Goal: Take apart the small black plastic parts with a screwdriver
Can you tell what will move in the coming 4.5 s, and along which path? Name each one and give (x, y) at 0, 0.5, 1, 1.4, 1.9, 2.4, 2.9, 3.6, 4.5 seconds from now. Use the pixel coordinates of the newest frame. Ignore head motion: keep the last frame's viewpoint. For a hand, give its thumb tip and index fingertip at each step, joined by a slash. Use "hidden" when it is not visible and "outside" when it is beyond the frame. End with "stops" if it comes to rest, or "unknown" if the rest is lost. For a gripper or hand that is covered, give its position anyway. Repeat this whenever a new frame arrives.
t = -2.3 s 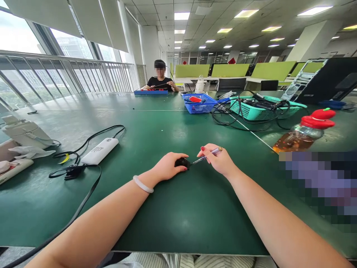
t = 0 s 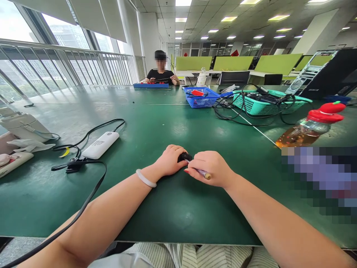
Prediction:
small lilac screwdriver: (200, 171) (192, 182) (200, 168) (202, 165) (203, 166) (204, 166) (209, 160) (210, 156) (210, 151)
right hand: (187, 169)/(193, 173) (178, 182)/(189, 180) (187, 168)/(194, 173) (189, 163)/(196, 172) (189, 171)/(197, 173) (188, 168)/(196, 172) (195, 160)/(199, 167) (200, 148)/(200, 161) (199, 142)/(200, 156)

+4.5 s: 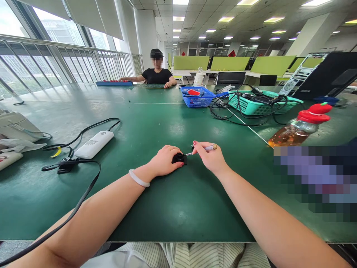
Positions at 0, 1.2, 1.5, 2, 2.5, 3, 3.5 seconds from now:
small lilac screwdriver: (203, 150) (197, 160) (195, 159) (208, 151) (210, 145) (214, 145) (216, 144)
black plastic housing: (178, 158) (178, 158) (178, 157) (178, 151) (170, 151) (174, 156) (164, 156)
small black insert with metal contacts: (194, 147) (194, 147) (194, 147) (194, 147) (194, 147) (194, 147) (189, 164)
square black plastic insert: hidden hidden hidden (184, 153) (180, 157) (180, 157) (184, 164)
left hand: (183, 164)/(183, 156) (182, 164)/(182, 155) (183, 164)/(182, 155) (182, 155)/(182, 148) (169, 151)/(172, 145) (188, 165)/(188, 146) (194, 169)/(195, 162)
right hand: (192, 141)/(194, 156) (183, 156)/(190, 168) (183, 157)/(186, 165) (199, 143)/(197, 155) (201, 139)/(201, 149) (208, 134)/(205, 148) (211, 134)/(206, 146)

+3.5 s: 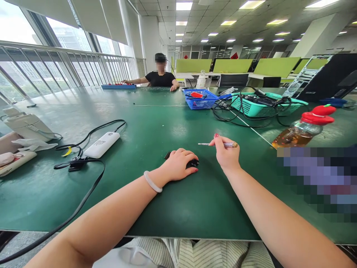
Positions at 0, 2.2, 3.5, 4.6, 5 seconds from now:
small lilac screwdriver: (220, 144) (214, 147) stops
black plastic housing: (168, 156) (98, 171) (94, 180) (96, 183) (148, 190)
left hand: (198, 168)/(199, 162) (95, 170)/(102, 163) (91, 186)/(100, 173) (98, 186)/(99, 174) (151, 194)/(156, 181)
right hand: (215, 134)/(210, 146) (207, 139)/(204, 151) stops

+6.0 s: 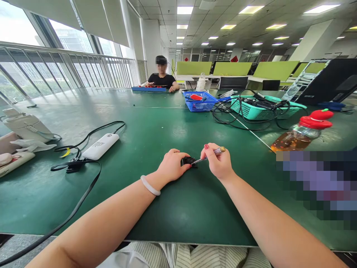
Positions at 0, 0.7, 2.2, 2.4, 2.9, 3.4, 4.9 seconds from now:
small lilac screwdriver: (210, 156) (211, 155) (208, 145) (208, 143) (208, 145) (205, 148) (209, 145)
right hand: (205, 145)/(203, 161) (207, 147)/(205, 159) (207, 139)/(218, 123) (212, 137)/(213, 125) (214, 135)/(215, 128) (209, 139)/(211, 135) (214, 136)/(213, 129)

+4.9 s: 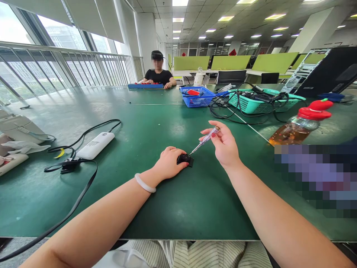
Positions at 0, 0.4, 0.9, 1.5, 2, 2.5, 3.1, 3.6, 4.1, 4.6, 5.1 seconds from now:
small lilac screwdriver: (204, 140) (203, 139) (203, 143) (203, 146) (202, 148) (203, 142) (202, 142) (195, 143) (193, 148) (191, 146) (194, 145)
left hand: (187, 163)/(188, 156) (188, 164)/(187, 156) (192, 172)/(188, 163) (192, 171)/(189, 162) (189, 167)/(189, 161) (185, 162)/(187, 151) (185, 163)/(189, 153) (185, 163)/(189, 153) (187, 163)/(188, 156) (186, 163)/(188, 157) (186, 163)/(189, 154)
right hand: (209, 131)/(209, 124) (206, 131)/(207, 121) (205, 132)/(207, 125) (207, 138)/(208, 133) (203, 137)/(204, 132) (202, 135)/(205, 128) (204, 137)/(201, 129) (196, 141)/(192, 131) (198, 148)/(192, 136) (190, 148)/(186, 133) (195, 144)/(190, 131)

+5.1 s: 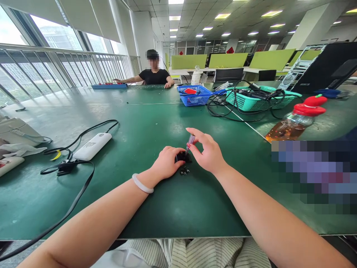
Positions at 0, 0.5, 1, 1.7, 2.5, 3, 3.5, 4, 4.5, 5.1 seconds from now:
small lilac screwdriver: (190, 144) (203, 137) (204, 136) (206, 135) (200, 140) (200, 140) (200, 139) (199, 140) stops
black plastic housing: (181, 156) (181, 145) (176, 152) (160, 183) (65, 194) (63, 191) (60, 188) (65, 188) (62, 184) (61, 185)
small black insert with metal contacts: (185, 170) (185, 170) (185, 170) hidden hidden hidden (67, 186) (68, 185) stops
square black plastic insert: hidden (185, 156) (185, 156) hidden hidden hidden (77, 186) stops
left hand: (183, 162)/(186, 152) (177, 151)/(182, 141) (182, 153)/(185, 149) (164, 189)/(169, 179) (78, 195)/(76, 182) unknown
right hand: (191, 143)/(186, 129) (204, 135)/(208, 118) (205, 132)/(210, 118) (207, 132)/(212, 117) (201, 136)/(204, 122) stops

